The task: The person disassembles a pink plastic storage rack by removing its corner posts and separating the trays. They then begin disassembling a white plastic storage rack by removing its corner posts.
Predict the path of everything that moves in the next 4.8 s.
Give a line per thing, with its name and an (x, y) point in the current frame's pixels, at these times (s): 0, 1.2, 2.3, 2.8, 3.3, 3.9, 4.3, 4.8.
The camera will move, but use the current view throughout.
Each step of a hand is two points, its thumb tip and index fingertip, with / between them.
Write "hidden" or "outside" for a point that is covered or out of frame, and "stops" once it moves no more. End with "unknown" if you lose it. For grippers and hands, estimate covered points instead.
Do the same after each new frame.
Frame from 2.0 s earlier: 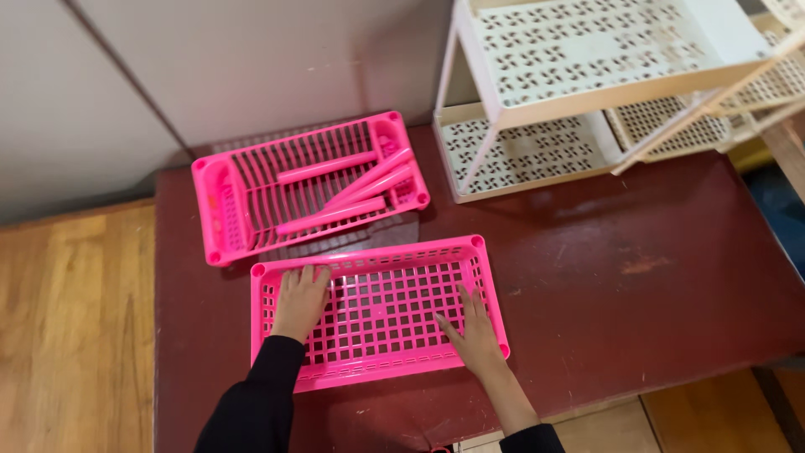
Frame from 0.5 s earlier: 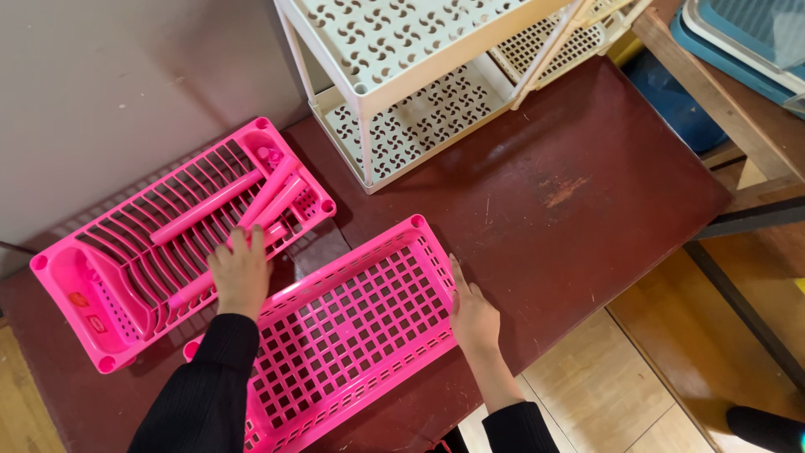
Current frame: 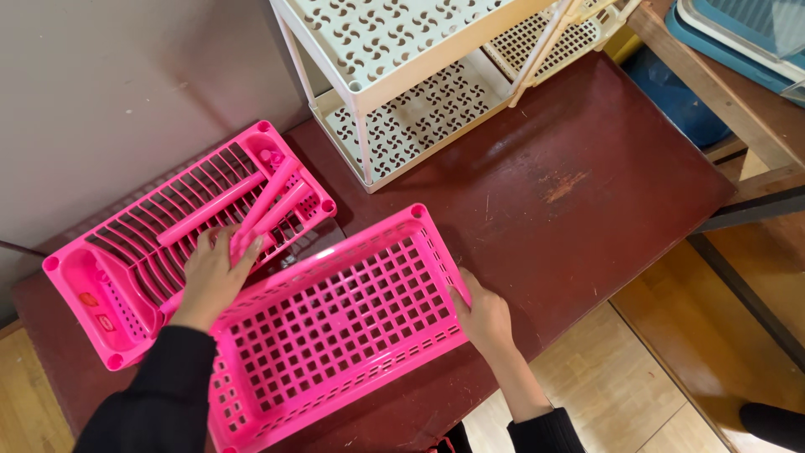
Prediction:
pink lattice basket tray: (330, 325) (192, 250) (161, 243) (191, 222) stops
left hand: (262, 246)/(240, 226) (124, 210)/(117, 205) (263, 254)/(261, 221) (330, 283)/(322, 259) (403, 257)/(396, 230) (470, 220)/(468, 180) (462, 196)/(458, 154) (415, 163)/(419, 135)
right hand: (452, 289)/(463, 268) (338, 263)/(353, 227) (345, 279)/(347, 254) (417, 276)/(419, 258) (513, 259)/(511, 242) (584, 228)/(586, 203) (551, 193)/(545, 159) (540, 138)/(546, 84)

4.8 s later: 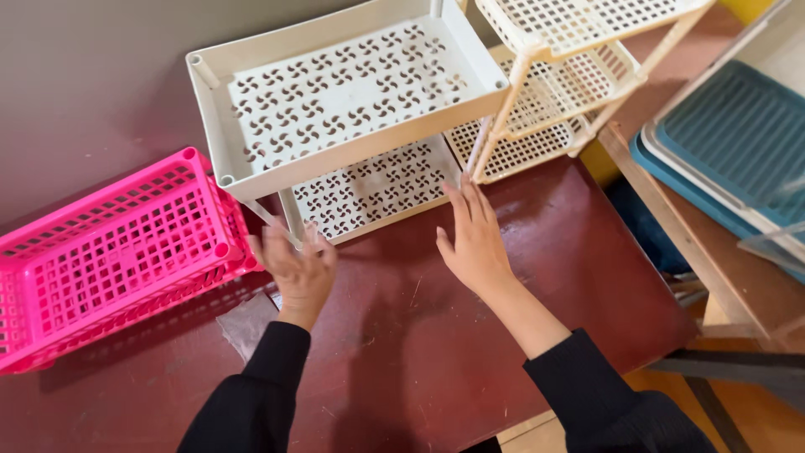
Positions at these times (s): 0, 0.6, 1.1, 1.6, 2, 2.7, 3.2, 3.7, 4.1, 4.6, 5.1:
white two-tier rack with pinwheel holes: (352, 126) (347, 140) (373, 174) (370, 177) (365, 188) (377, 186) (381, 200) (363, 209) (379, 217) (373, 218) (367, 224)
left hand: (316, 233)/(307, 212) (251, 219)/(263, 235) (256, 241)/(270, 250) (253, 251)/(264, 267) (233, 241)/(245, 242) (311, 247)/(225, 276) (430, 268)/(467, 218) (538, 247)/(505, 254) (546, 242)/(516, 256) (546, 253)/(516, 267) (548, 245)/(514, 263)
right hand: (440, 230)/(446, 182) (399, 176)/(423, 140) (390, 238)/(409, 211) (378, 243)/(409, 225) (368, 255)/(397, 239) (385, 255)/(414, 238) (526, 266)/(542, 214) (479, 254)/(469, 257) (498, 251)/(501, 248) (483, 270)/(485, 284) (489, 257)/(489, 268)

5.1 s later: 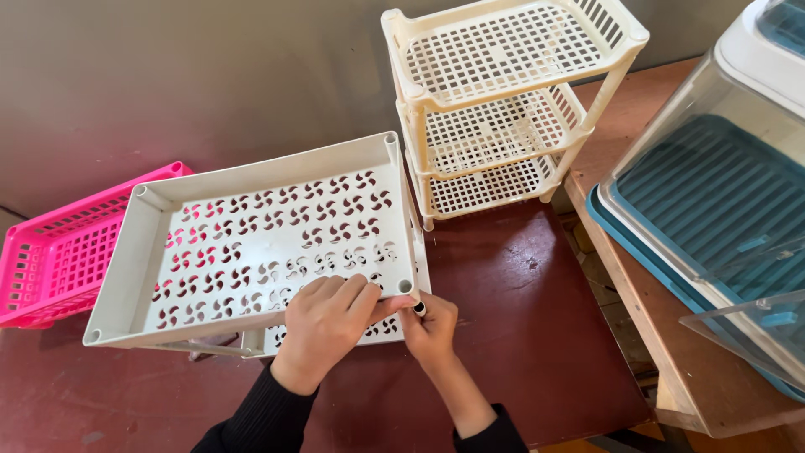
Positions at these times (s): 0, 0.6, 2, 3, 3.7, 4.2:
white two-tier rack with pinwheel holes: (267, 252) (273, 250) (264, 265) (264, 245) (297, 234) (265, 273)
left hand: (405, 295)/(359, 309) (413, 298)/(365, 313) (359, 323)/(333, 338) (222, 303)/(198, 319) (313, 428)/(301, 364) (330, 411)/(303, 423)
right hand: (400, 297)/(404, 309) (403, 308)/(404, 320) (427, 259)/(429, 253) (391, 296)/(389, 297) (387, 330)/(380, 315) (367, 364)/(369, 382)

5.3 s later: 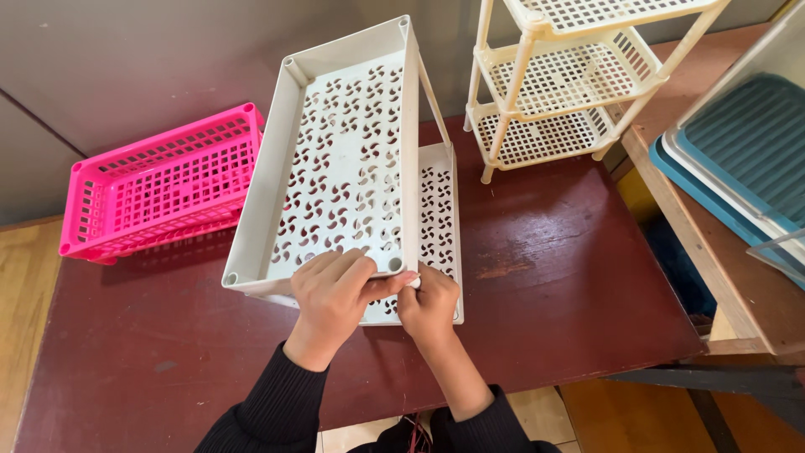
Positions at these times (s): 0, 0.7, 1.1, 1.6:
white two-tier rack with pinwheel holes: (350, 182) (338, 167) (345, 150) (350, 157)
left hand: (414, 274)/(354, 291) (389, 265)/(336, 283) (400, 245)/(348, 263) (397, 265)/(346, 271)
right hand: (410, 276)/(407, 267) (373, 281)/(385, 303) (406, 263)/(410, 287) (396, 299)/(399, 289)

